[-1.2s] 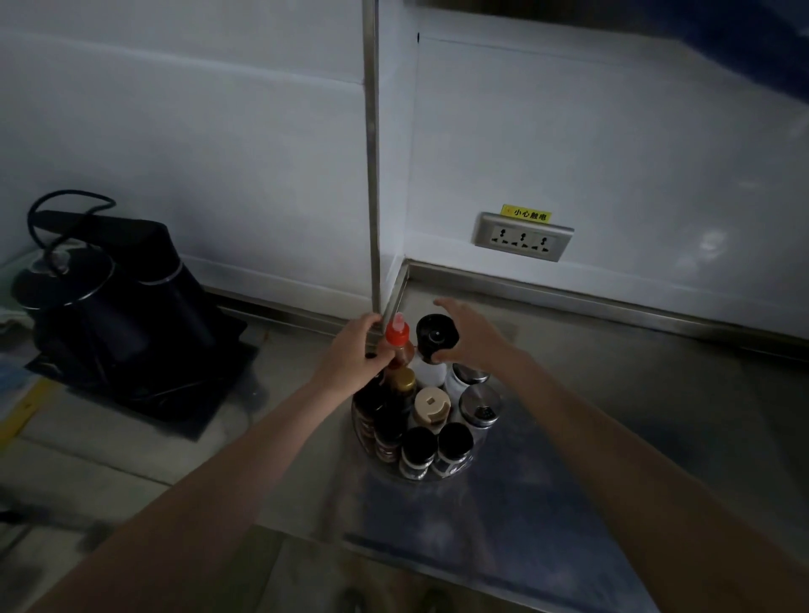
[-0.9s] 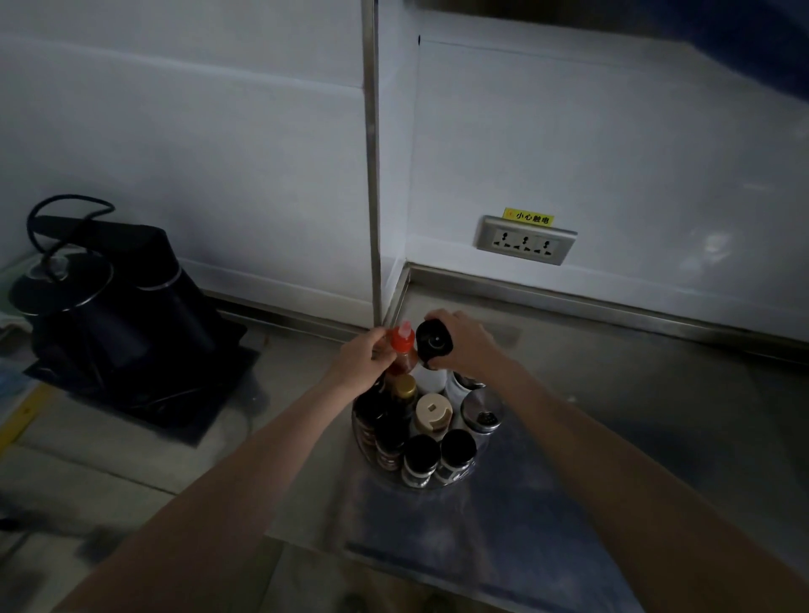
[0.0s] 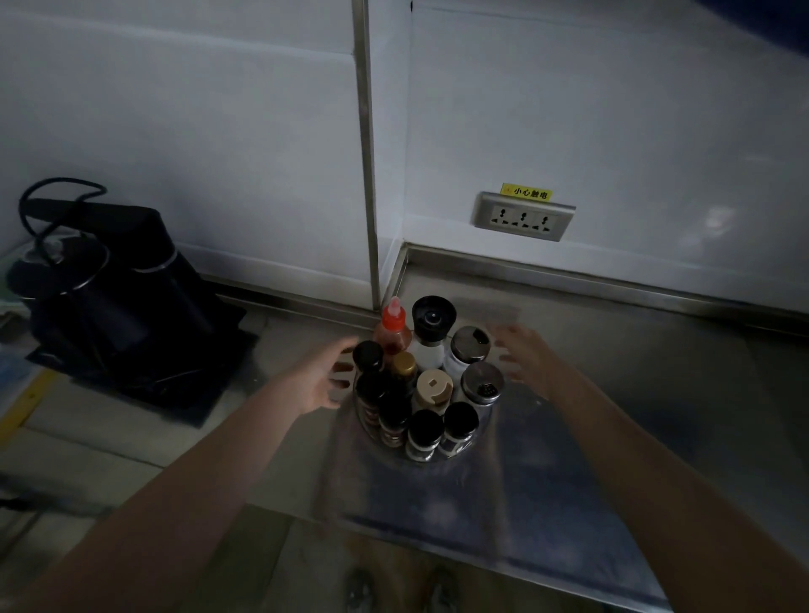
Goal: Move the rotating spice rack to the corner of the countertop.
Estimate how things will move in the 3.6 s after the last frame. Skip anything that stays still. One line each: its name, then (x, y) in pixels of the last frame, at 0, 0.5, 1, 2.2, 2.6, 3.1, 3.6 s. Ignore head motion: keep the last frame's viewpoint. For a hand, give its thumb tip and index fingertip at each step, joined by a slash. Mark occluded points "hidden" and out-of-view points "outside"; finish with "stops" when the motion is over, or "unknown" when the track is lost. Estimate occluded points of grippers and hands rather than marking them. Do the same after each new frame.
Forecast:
round rotating spice rack with bottles: (422, 407) (423, 408) (424, 412) outside outside outside outside
black-topped glass grinder: (431, 332) (431, 332) (433, 336) outside outside outside outside
red-capped squeeze bottle: (393, 332) (393, 332) (395, 333) outside outside outside outside
left hand: (361, 344)/(360, 354) (369, 346)/(385, 373) (389, 354)/(395, 392) outside outside (790, 360)/outside outside
right hand: (484, 324)/(488, 333) (498, 344)/(475, 366) (478, 371)/(467, 378) outside outside outside outside

